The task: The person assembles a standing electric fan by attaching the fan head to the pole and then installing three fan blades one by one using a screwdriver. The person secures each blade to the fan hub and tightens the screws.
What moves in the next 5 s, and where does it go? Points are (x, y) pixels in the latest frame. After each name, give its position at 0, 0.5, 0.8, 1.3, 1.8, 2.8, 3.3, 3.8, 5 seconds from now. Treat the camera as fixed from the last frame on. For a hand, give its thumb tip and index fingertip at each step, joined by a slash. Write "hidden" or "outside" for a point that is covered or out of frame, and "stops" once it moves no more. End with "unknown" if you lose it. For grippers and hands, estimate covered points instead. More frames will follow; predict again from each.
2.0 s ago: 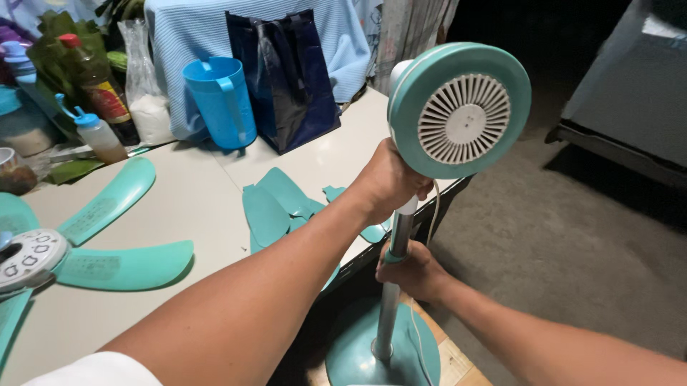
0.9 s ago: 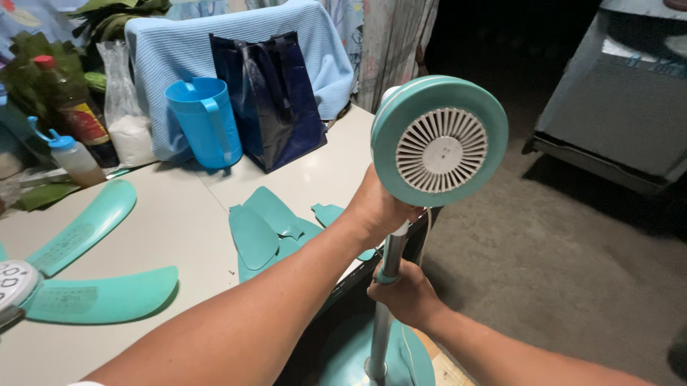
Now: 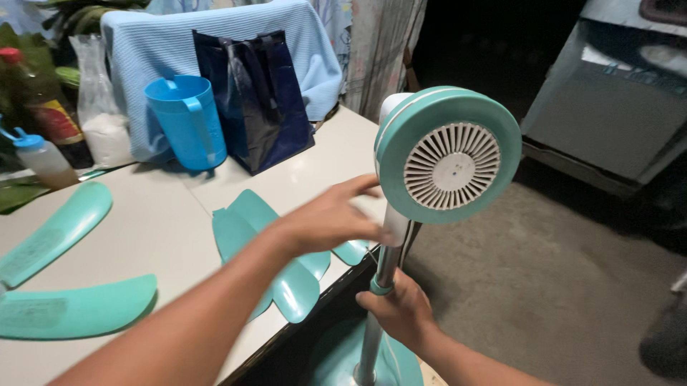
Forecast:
teal and white standing fan: (454, 172) (490, 186) (514, 171) (500, 157) (511, 157) (505, 168) (513, 174) (512, 182) (503, 188)
small teal fan blade: (232, 232) (244, 233) (232, 236) (227, 229) (270, 186) (353, 92) (318, 99) (327, 69) (402, 148)
red-handled screwdriver: hidden (399, 251) (401, 250) (406, 248) (405, 249) (596, 241) (622, 186) (619, 176) hidden
left hand: (384, 239)/(385, 192) (260, 256)/(230, 246) (237, 255)/(220, 258) (214, 237)/(209, 242) (259, 195)/(256, 199) (345, 106)/(354, 101) (337, 131)/(351, 136) (347, 95)/(386, 109) (448, 183)/(461, 202)
right hand: (362, 298)/(378, 290) (382, 287)/(398, 287) (392, 281)/(408, 285) (386, 283)/(407, 297) (395, 288)/(411, 290) (552, 222)/(549, 249) (599, 139)/(573, 174) (589, 133)/(558, 168) (397, 292)/(399, 288)

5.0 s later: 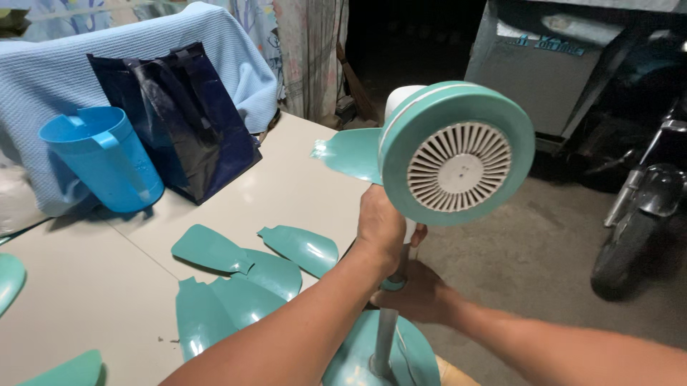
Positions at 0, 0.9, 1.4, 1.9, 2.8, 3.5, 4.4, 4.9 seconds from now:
teal and white standing fan: (460, 173) (458, 175) (432, 178) (443, 181) (462, 180) (444, 190) (482, 228) (460, 223)
small teal fan blade: (354, 153) (353, 152) (346, 153) (337, 174) (358, 324) (388, 250) (314, 216) (318, 215)
left hand: (408, 178)/(424, 196) (408, 179)/(427, 195) (409, 183)/(420, 195) (376, 202)/(390, 217) (354, 372)/(358, 361) (414, 325)/(413, 300) (413, 330)/(409, 309) (411, 330)/(409, 309)
right hand: (376, 300)/(377, 294) (357, 292)/(387, 269) (378, 315)/(383, 299) (388, 290)/(389, 282) (392, 346)/(407, 345) (399, 279)/(396, 303) (347, 215)/(351, 222) (412, 339)/(407, 320)

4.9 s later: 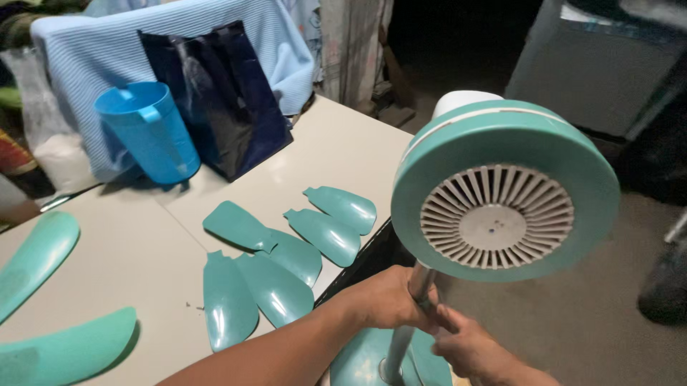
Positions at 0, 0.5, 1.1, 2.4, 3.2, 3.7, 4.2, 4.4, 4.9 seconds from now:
teal and white standing fan: (492, 227) (483, 200) (479, 189) (468, 187) (432, 224) (456, 253) (470, 249) (469, 236) (498, 247)
red-handled screwdriver: hidden hidden hidden (435, 371) hidden hidden (454, 310) (461, 311) hidden
left hand: (431, 333)/(430, 311) (440, 296)/(425, 287) (439, 305)/(419, 290) (426, 314)/(422, 286) (423, 316)/(420, 279) (433, 326)/(407, 281) (423, 313)/(421, 278) (430, 309)/(420, 268) (441, 305)/(447, 288)
right hand: (431, 341)/(427, 321) (385, 332)/(389, 320) (388, 320)/(387, 309) (399, 331)/(398, 319) (405, 276)/(412, 264) (404, 282)/(404, 272) (411, 277)/(412, 268) (412, 269)/(413, 262) (416, 272)/(413, 266)

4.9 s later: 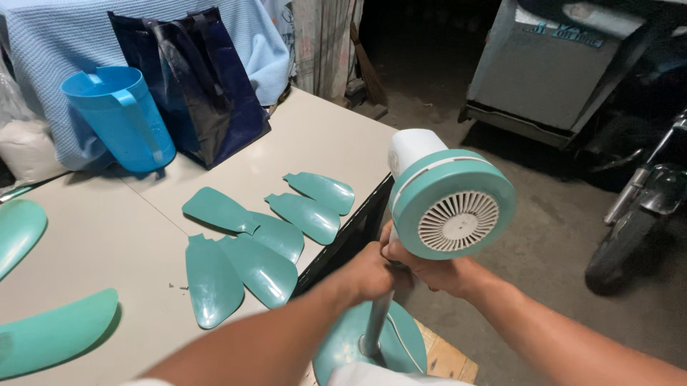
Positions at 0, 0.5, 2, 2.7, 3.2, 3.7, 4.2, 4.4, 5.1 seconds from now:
teal and white standing fan: (459, 226) (452, 219) (454, 219) (431, 202) (414, 172) (453, 179) (449, 186) (452, 189) (459, 198)
red-handled screwdriver: hidden hidden hidden hidden (415, 254) (428, 254) (426, 260) (429, 271) (449, 286)
left hand: (409, 281)/(415, 267) (418, 260)/(403, 227) (417, 270)/(407, 251) (414, 261)/(409, 234) (401, 250)/(389, 232) (403, 259)/(391, 240) (403, 260)/(389, 236) (388, 266)/(385, 240) (288, 210)/(283, 203)
right hand: (386, 247)/(384, 243) (382, 243)/(381, 238) (376, 241)/(380, 244) (372, 229)/(371, 227) (370, 219)/(370, 212) (383, 226)/(381, 220) (384, 228)/(381, 220) (384, 235)/(381, 222) (396, 244)/(397, 230)

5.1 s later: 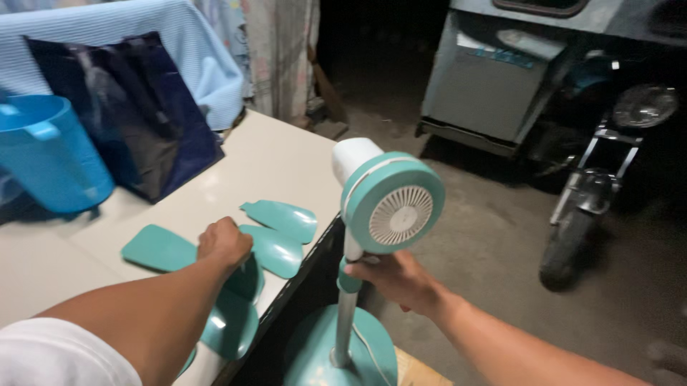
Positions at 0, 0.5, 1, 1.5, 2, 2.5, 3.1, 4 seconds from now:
teal and white standing fan: (403, 219) (416, 233) (399, 237) (385, 226) (389, 228) (378, 227) (380, 232) (368, 226)
small teal fan blade: (273, 251) (284, 246) (260, 229) (260, 240) (303, 317) (356, 309) (443, 293) (523, 190)
left hand: (240, 238)/(234, 231) (269, 239)/(230, 222) (248, 206)/(245, 198) (244, 214)/(235, 204) (281, 290)/(284, 280) (351, 281)/(364, 271) (358, 252)/(342, 243) (313, 154)/(362, 173)
right hand: (349, 268)/(350, 252) (347, 271)/(350, 258) (337, 280)/(340, 263) (340, 281)/(347, 261) (356, 279)/(361, 281) (382, 274)/(371, 277) (461, 298)/(462, 293) (581, 183)/(565, 185)

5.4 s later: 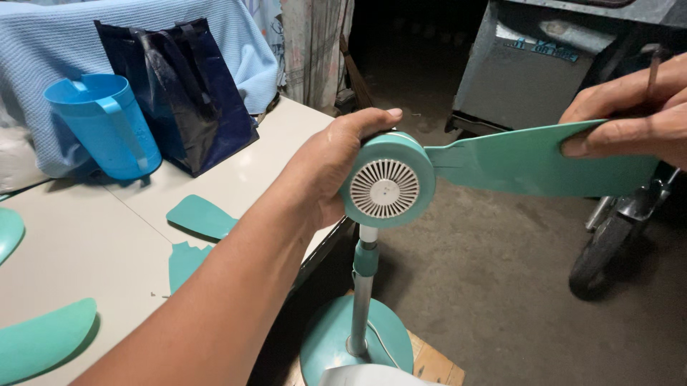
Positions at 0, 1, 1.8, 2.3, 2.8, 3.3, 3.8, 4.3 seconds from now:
teal and white standing fan: (384, 193) (317, 191) (324, 193) (328, 198) (314, 196) (318, 200) (327, 207) (325, 205)
small teal fan blade: (542, 161) (469, 152) (489, 153) (497, 156) (491, 147) (480, 163) (484, 173) (479, 179)
red-handled screwdriver: (653, 86) (558, 81) (580, 82) (596, 75) (583, 62) (572, 91) (581, 101) (571, 106)
left hand: (393, 110)/(396, 142) (313, 108)/(327, 126) (305, 102)/(341, 144) (318, 117)/(349, 155) (303, 113)/(331, 143) (317, 116)/(337, 147) (326, 127)/(340, 150) (329, 126)/(341, 146)
right hand: (573, 143)/(565, 139) (491, 132)/(486, 130) (514, 129)/(501, 127) (528, 139)/(521, 133) (510, 136)/(507, 128) (506, 155)/(509, 150) (512, 167)/(513, 163) (496, 172)/(501, 166)

